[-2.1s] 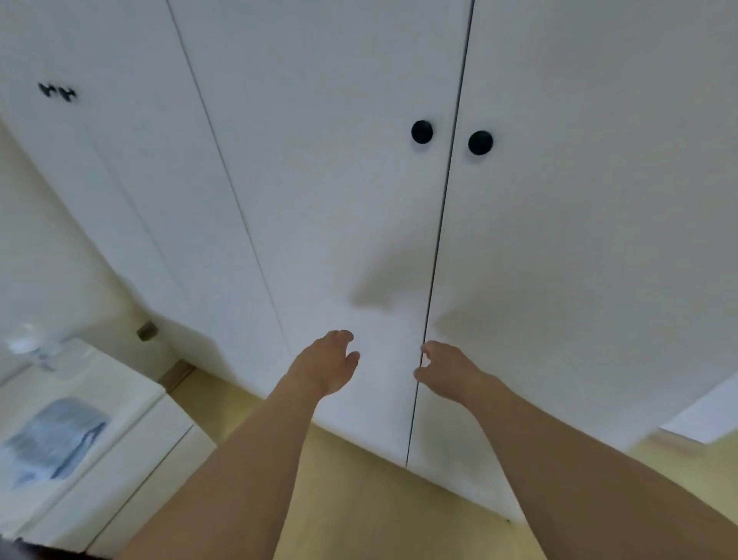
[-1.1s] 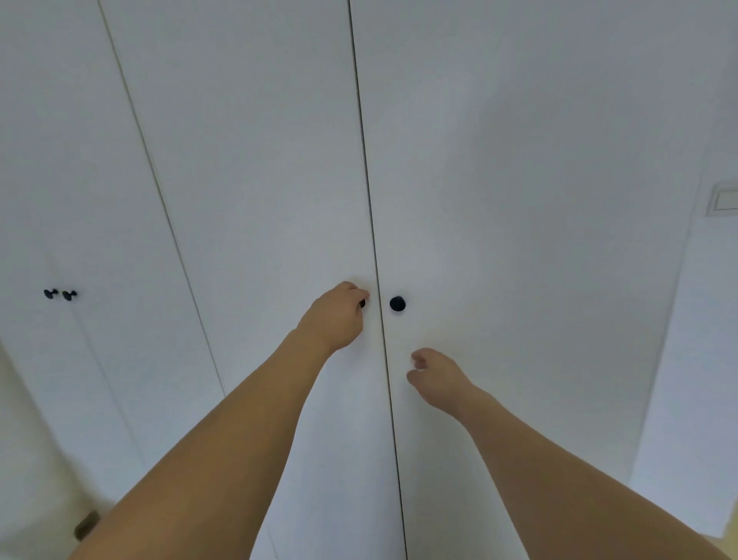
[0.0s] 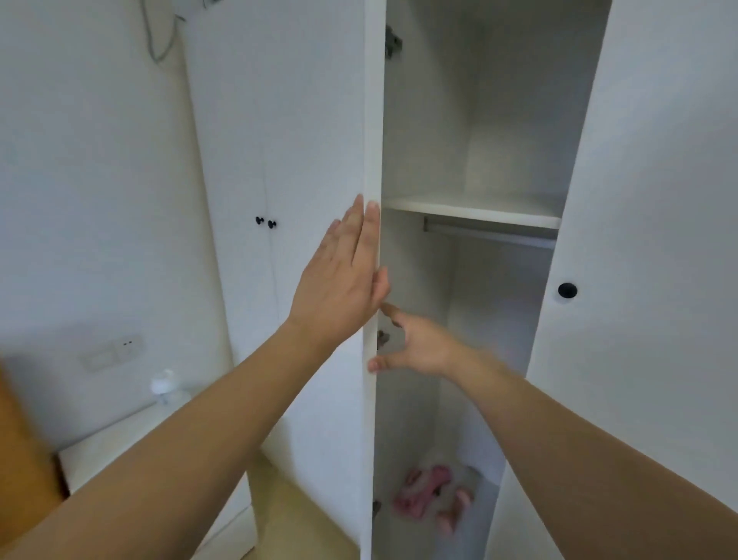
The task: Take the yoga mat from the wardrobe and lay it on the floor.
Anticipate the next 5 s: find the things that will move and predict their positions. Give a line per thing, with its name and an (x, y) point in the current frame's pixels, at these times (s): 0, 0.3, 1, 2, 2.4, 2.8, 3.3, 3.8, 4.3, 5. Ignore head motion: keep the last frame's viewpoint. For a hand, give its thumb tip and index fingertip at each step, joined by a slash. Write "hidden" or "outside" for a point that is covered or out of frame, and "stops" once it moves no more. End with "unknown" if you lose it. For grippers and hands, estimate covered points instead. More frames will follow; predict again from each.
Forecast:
white wardrobe door with black knob: (371, 277) (325, 262) (278, 241) (334, 233) stops
white wardrobe door with black knob: (646, 289) (646, 289) (646, 289) (662, 246) (655, 265) (711, 358) outside outside outside outside
left hand: (377, 267)/(365, 206) (289, 260)/(274, 210) (240, 247)/(226, 215) (533, 293)/(541, 299) (538, 310)/(514, 321) (595, 409)/(557, 422) outside unknown
right hand: (363, 369)/(374, 305) (299, 354)/(320, 279) (338, 289)/(326, 239) (542, 216)/(595, 149) (548, 225)/(628, 155) (610, 271)/(732, 173) unknown

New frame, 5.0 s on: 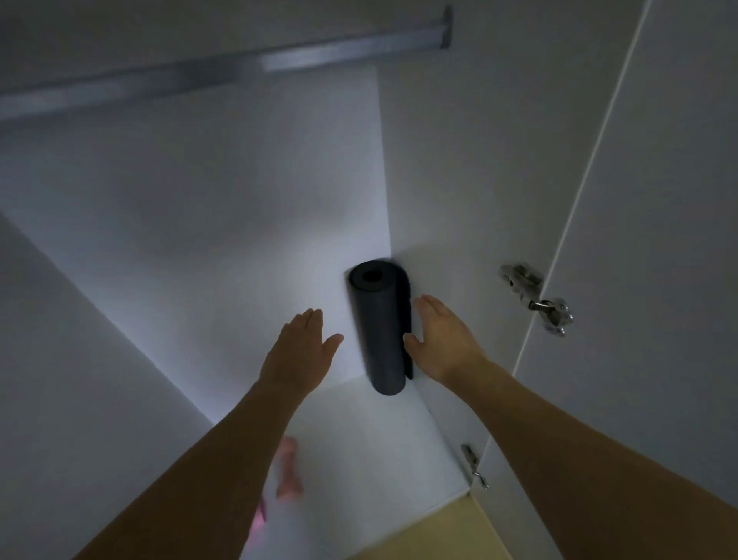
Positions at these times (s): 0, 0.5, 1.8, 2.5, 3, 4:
black yoga mat: (382, 327) (382, 327) (379, 339) (420, 514) outside outside
left hand: (337, 332)/(315, 308) (345, 316)/(328, 308) (360, 320)/(361, 315) (384, 492)/(383, 490) outside outside
right hand: (406, 331)/(417, 293) (396, 322)/(406, 305) (379, 322)/(387, 309) (433, 486)/(438, 465) outside outside

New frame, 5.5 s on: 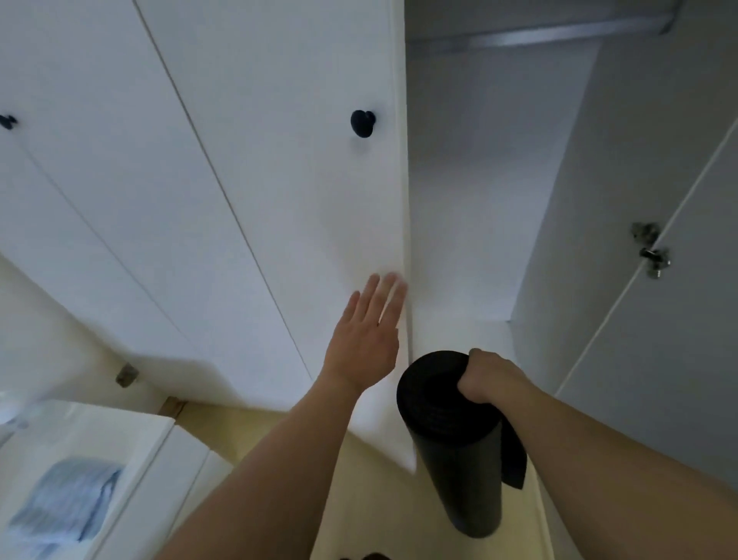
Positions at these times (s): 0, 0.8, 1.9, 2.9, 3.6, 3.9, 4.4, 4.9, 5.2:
white wardrobe door with black knob: (317, 185) (321, 131) (367, 162) stops
white wardrobe door with black knob: (669, 358) (669, 358) (669, 358) outside (677, 215) (583, 171) (571, 143) (554, 139) (554, 139)
black yoga mat: (457, 441) (435, 372) (466, 450) outside outside (509, 505) (466, 395) (498, 394) (581, 432)
left hand: (390, 333)/(398, 286) (407, 266)/(444, 238) (487, 316)/(519, 277) outside (536, 373)/(594, 347) (482, 305)/(530, 279) (461, 254)/(499, 237) (509, 292)/(527, 266) (621, 395)/(627, 383)
right hand: (470, 383)/(473, 362) (463, 328)/(474, 321) (517, 421)/(539, 413) outside outside (578, 482)/(601, 474) (519, 377)/(532, 373) (551, 382)/(558, 371) (648, 424)/(657, 417)

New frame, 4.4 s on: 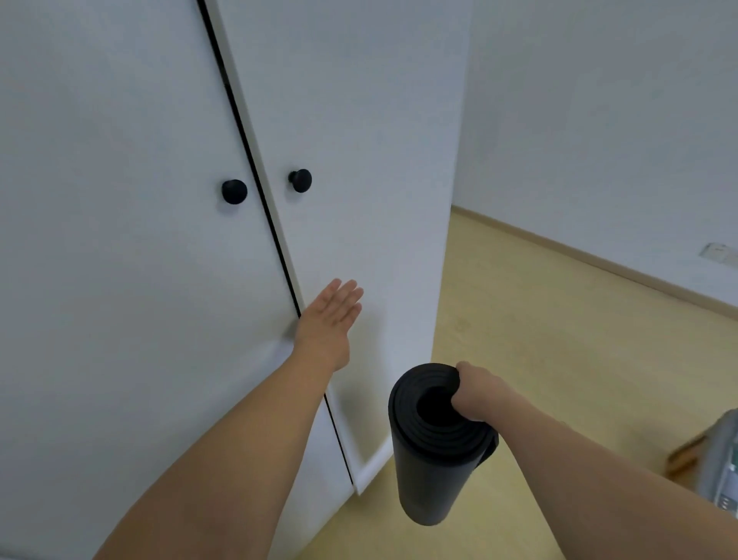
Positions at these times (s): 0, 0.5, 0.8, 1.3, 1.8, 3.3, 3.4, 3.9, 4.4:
white wardrobe door with black knob: (363, 196) (346, 197) (346, 197) (346, 197) hidden hidden hidden hidden hidden
black yoga mat: (438, 445) (455, 419) (510, 394) (611, 321) (662, 274) outside outside outside outside
left hand: (341, 329)/(359, 295) (404, 335)/(390, 304) (512, 351)/(499, 339) (610, 286)/(595, 282) (661, 256)/(659, 252) outside outside outside outside
right hand: (462, 394)/(459, 381) (478, 378)/(469, 366) (526, 355)/(522, 346) (629, 306)/(627, 310) (683, 261)/(687, 264) outside outside outside outside

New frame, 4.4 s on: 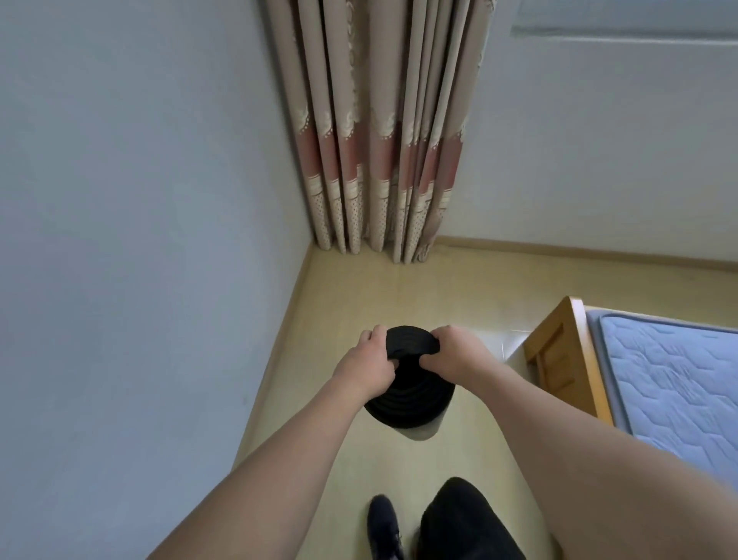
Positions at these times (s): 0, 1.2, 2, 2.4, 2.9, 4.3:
black yoga mat: (411, 384) (365, 253) (364, 291) (363, 294) (360, 298) (371, 319)
left hand: (392, 357)/(384, 330) (350, 252)/(346, 255) (314, 297)/(315, 303) (311, 301)/(312, 306) (317, 295)/(316, 291) (357, 304)/(349, 302)
right hand: (424, 360)/(432, 361) (353, 233)/(350, 242) (322, 289)/(323, 288) (322, 295)/(326, 291) (338, 304)/(343, 296) (380, 305)/(387, 304)

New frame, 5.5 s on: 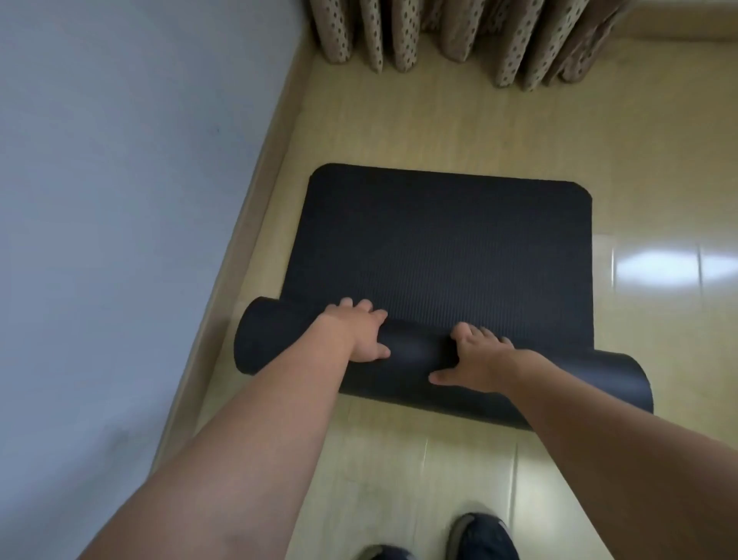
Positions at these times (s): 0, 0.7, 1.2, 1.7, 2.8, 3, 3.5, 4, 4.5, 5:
black yoga mat: (441, 294) (433, 384) (435, 458) outside outside outside outside outside outside outside
left hand: (389, 347)/(384, 307) (351, 510)/(346, 444) outside/(353, 510) outside outside outside outside outside outside outside
right hand: (433, 375)/(452, 333) (433, 516)/(440, 454) outside/(443, 527) outside outside outside outside outside outside outside

